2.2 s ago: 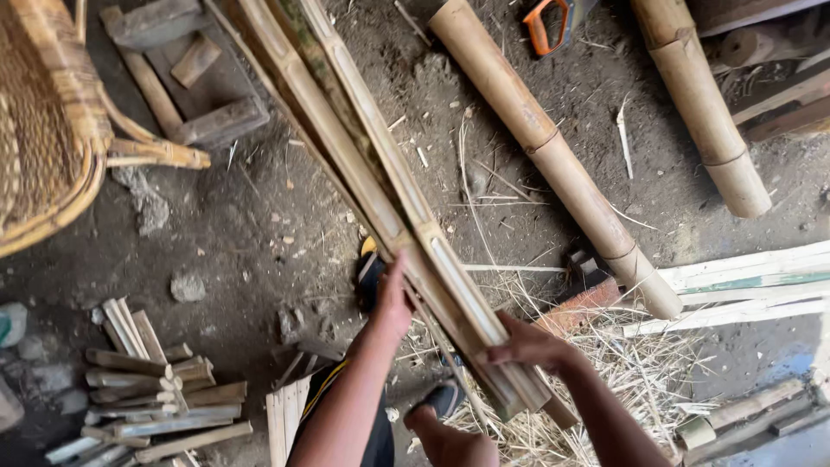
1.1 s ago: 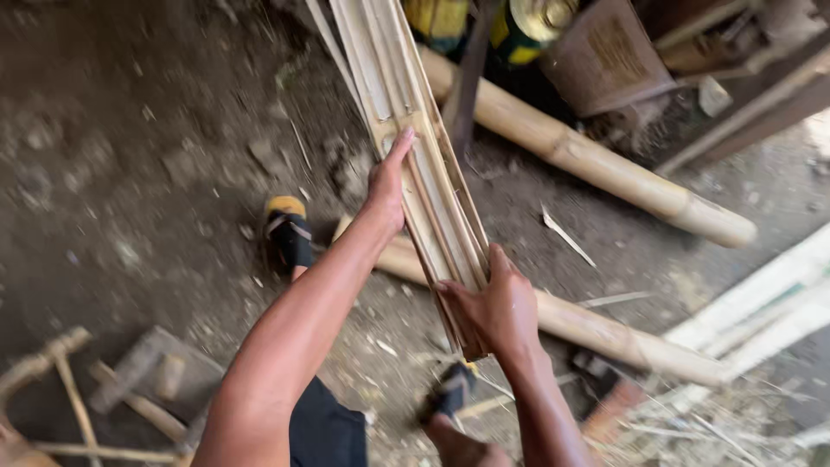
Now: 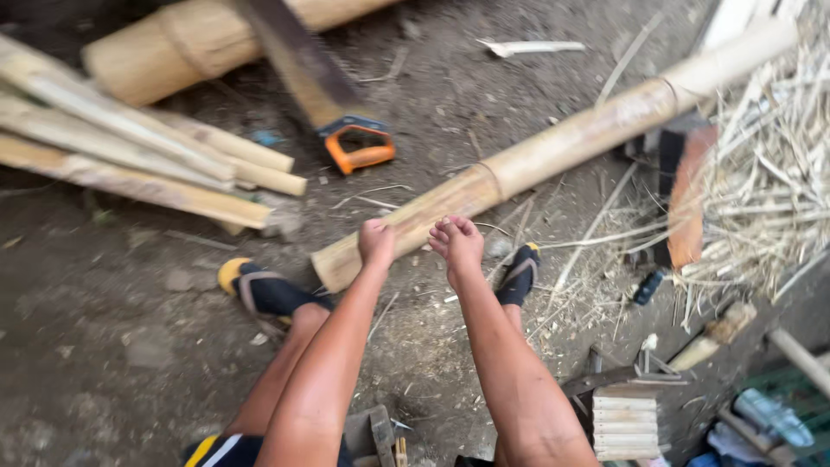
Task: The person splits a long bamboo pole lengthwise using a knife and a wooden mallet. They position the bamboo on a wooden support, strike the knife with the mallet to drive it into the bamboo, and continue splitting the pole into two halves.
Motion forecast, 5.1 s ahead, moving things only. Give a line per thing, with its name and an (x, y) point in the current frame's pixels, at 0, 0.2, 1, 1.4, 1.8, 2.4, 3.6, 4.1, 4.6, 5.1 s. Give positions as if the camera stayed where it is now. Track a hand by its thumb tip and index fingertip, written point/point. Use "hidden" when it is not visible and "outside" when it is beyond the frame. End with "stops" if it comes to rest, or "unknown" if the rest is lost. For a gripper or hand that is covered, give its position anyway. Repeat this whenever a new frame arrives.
long bamboo pole: (564, 145) (564, 145) (648, 272) (695, 277) (692, 295) (582, 265) (565, 268) (569, 265) (570, 265) (563, 262)
handful of thin bamboo strips: hidden hidden hidden hidden hidden (585, 199) (585, 199) (585, 199) (613, 184) hidden
left hand: (397, 231)/(389, 226) (448, 245)/(427, 210) (627, 265)/(597, 253) (704, 238)/(659, 226) (631, 260)/(615, 256) (535, 268)/(522, 262) (572, 224)/(545, 184) (534, 197)/(519, 163) (552, 172)/(548, 162) unknown
right hand: (447, 225)/(449, 223) (489, 235)/(488, 234) (650, 263)/(630, 252) (668, 317)/(704, 284) (709, 350)/(717, 276) (621, 293)/(595, 243) (589, 284)/(588, 249) (588, 280)/(592, 246) (592, 278)/(598, 246) (590, 259)/(598, 240)

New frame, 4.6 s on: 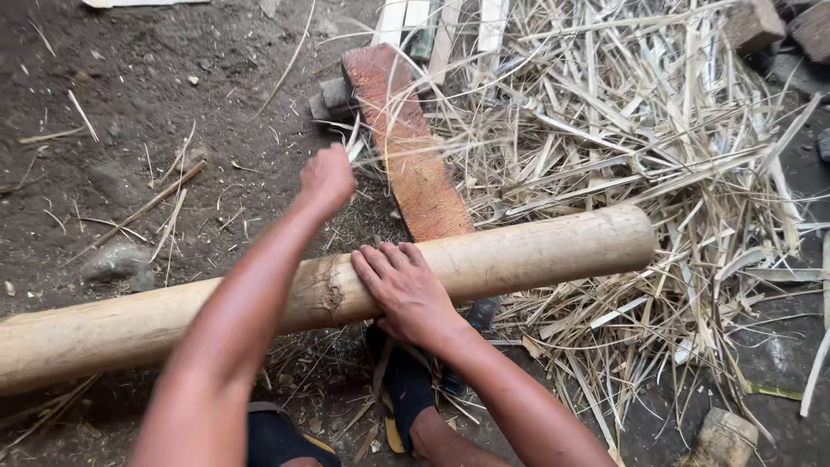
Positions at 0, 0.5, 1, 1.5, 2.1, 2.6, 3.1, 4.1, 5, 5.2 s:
long bamboo pole: (318, 293) (349, 319) (319, 322) (294, 339) (280, 326) (371, 305) (379, 320) (404, 367) stops
large knife with black and blue handle: (477, 322) (477, 322) (477, 322) (477, 322) (477, 322) (477, 322) (477, 322) (494, 288) (663, 329) (589, 416)
wooden club mallet: (721, 441) (721, 441) (721, 441) (721, 441) (721, 441) (721, 441) outside (558, 293) outside outside
right hand: (385, 324)/(357, 251) (374, 287)/(370, 245) (602, 188)/(637, 180) (585, 198)/(628, 164) (538, 302)/(555, 282) (587, 371)/(587, 365) outside (509, 344)/(568, 332) outside outside/(782, 388)

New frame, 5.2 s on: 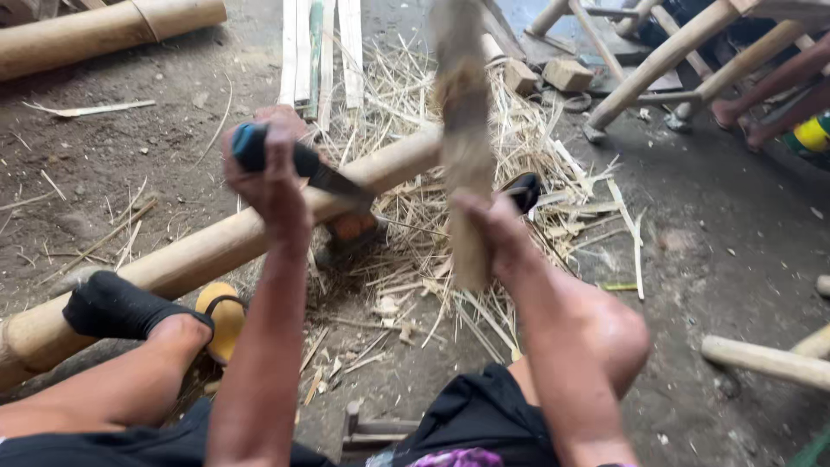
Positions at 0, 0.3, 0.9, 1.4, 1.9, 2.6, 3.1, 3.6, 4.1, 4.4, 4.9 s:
large knife with black and blue handle: (305, 165) (250, 177) (288, 125) (415, 61) (439, 76) (449, 84) (475, 69) (409, 110) (339, 130) (345, 138) (297, 134)
wooden club mallet: (464, 136) (420, 208) (397, 160) (455, 81) (490, 79) (583, 81) (528, 114) (647, 88) (621, 121) (419, 185) (398, 185)
left hand: (280, 130)/(264, 131) (198, 159)/(173, 166) (255, 98)/(256, 95) (423, 29)/(424, 34) (450, 49)/(450, 51) (457, 58)/(455, 61) (504, 58)/(494, 64) (402, 87)/(406, 86) (299, 103)/(307, 97) (337, 105)/(335, 104) (278, 75)/(280, 83)
right hand: (464, 199)/(465, 192) (410, 276)/(416, 258) (427, 253)/(433, 234) (468, 199)/(467, 189) (470, 206)/(471, 193) (552, 184)/(545, 193) (471, 199)/(478, 184) (575, 148)/(587, 143) (611, 192)/(601, 191) (447, 208)/(451, 194) (419, 239)/(408, 248)

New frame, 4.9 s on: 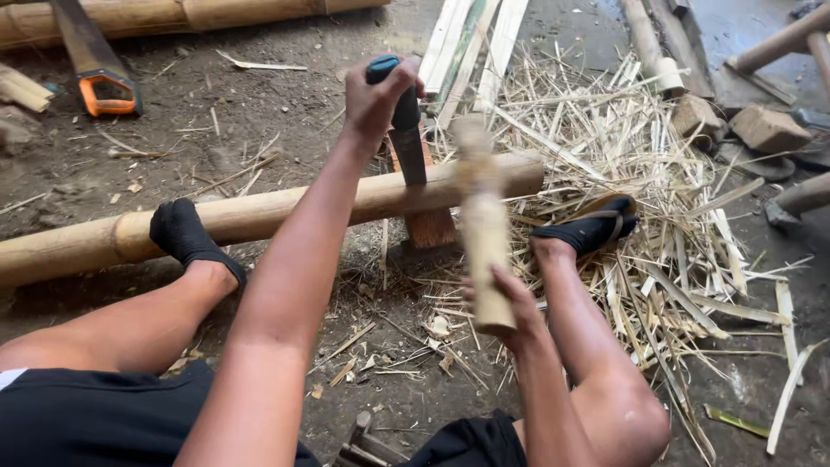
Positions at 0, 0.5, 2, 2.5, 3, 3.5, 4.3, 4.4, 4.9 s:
large knife with black and blue handle: (405, 127) (347, 149) (259, 139) (157, 232) (190, 171) (425, 157) (314, 156) (276, 145) (251, 129)
wooden club mallet: (482, 221) (543, 221) (323, 237) (584, 212) (314, 268) (437, 261) (385, 239) (464, 226) (307, 226)
left hand: (404, 63)/(405, 72) (285, 114)/(292, 122) (220, 91)/(220, 90) (43, 218)/(69, 219) (183, 133)/(196, 126) (486, 110)/(475, 118) (325, 95)/(323, 101) (254, 98)/(263, 104) (262, 90)/(263, 103)
right hand: (494, 269)/(480, 272) (488, 242)/(482, 235) (393, 257)/(384, 251) (483, 206)/(477, 203) (332, 339)/(345, 310) (414, 315)/(427, 303) (391, 291)/(382, 301) (470, 286)/(455, 289) (320, 289)/(315, 299)

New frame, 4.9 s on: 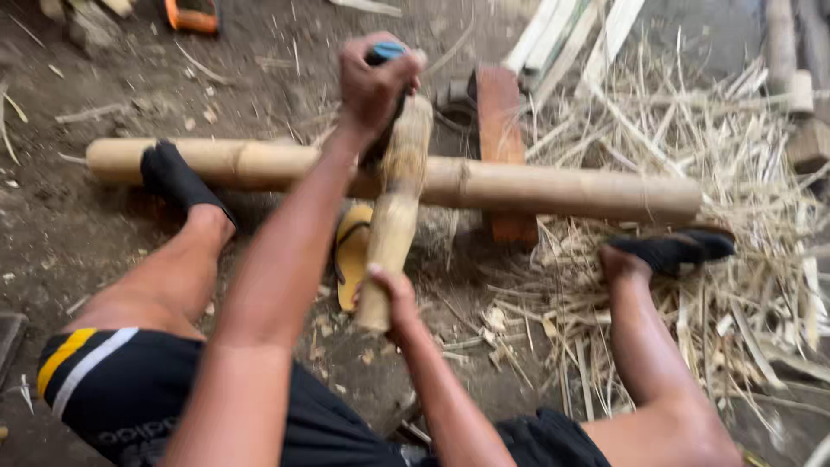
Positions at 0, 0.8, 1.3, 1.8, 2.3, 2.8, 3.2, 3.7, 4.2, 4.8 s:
large knife with black and blue handle: (383, 110) (333, 136) (451, 154) (290, 156) (281, 156) (308, 148) (255, 139) (264, 131) (272, 107) (208, 114)
wooden club mallet: (396, 214) (377, 258) (479, 269) (727, 279) (699, 340) (396, 253) (690, 258) (614, 236) (351, 227) (285, 212)
left hand: (408, 74)/(402, 86) (376, 95)/(369, 103) (516, 118)/(508, 116) (208, 101)/(234, 111) (203, 80)/(226, 96) (286, 73)/(295, 81) (190, 70)/(216, 84) (202, 62)/(223, 74) (248, 35)/(265, 48) (152, 49)/(176, 68)
right hand: (395, 281)/(384, 286) (363, 304)/(360, 307) (455, 320)/(459, 313) (568, 264)/(558, 254) (631, 305)/(614, 288) (391, 300)/(386, 304) (486, 259)/(476, 251) (558, 274)/(544, 265) (342, 286)/(342, 296) (296, 248)/(296, 256)

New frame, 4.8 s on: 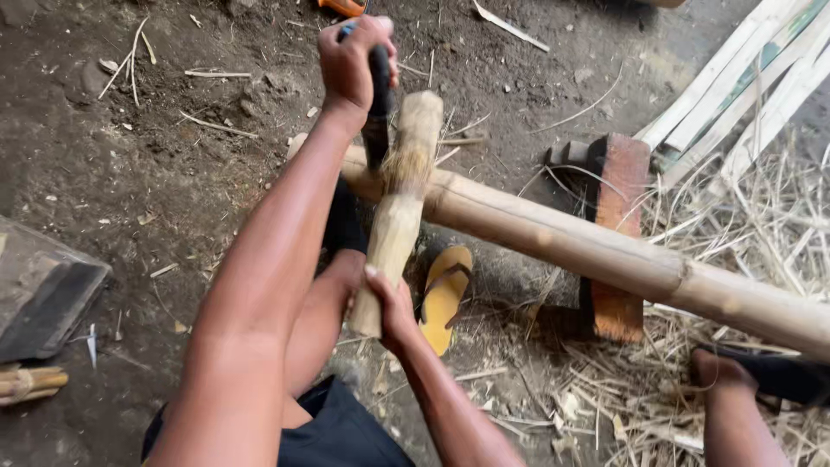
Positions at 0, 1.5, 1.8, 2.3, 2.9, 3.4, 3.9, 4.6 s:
long bamboo pole: (571, 244) (571, 244) (571, 244) (592, 248) (463, 232) (466, 219) (470, 229) (470, 229)
large knife with black and blue handle: (376, 104) (363, 44) (644, 235) (740, 382) (699, 358) (653, 355) (653, 351) (722, 217)
wooden club mallet: (398, 214) (422, 248) (506, 326) (499, 312) (499, 312) (499, 312) (499, 312) (588, 376)
left hand: (347, 17)/(361, 43) (477, 68)/(452, 70) (672, 365)/(666, 339) (578, 282)/(643, 226) (436, 259)/(460, 200) (459, 255)/(467, 195) (659, 402)/(721, 408) (764, 184)/(759, 163)
right hand: (415, 270)/(403, 269) (457, 351)/(480, 310) (606, 355)/(591, 340) (725, 394)/(706, 392) (686, 384)/(672, 382) (635, 379)/(648, 376) (671, 372)/(652, 356) (615, 464)/(610, 422)

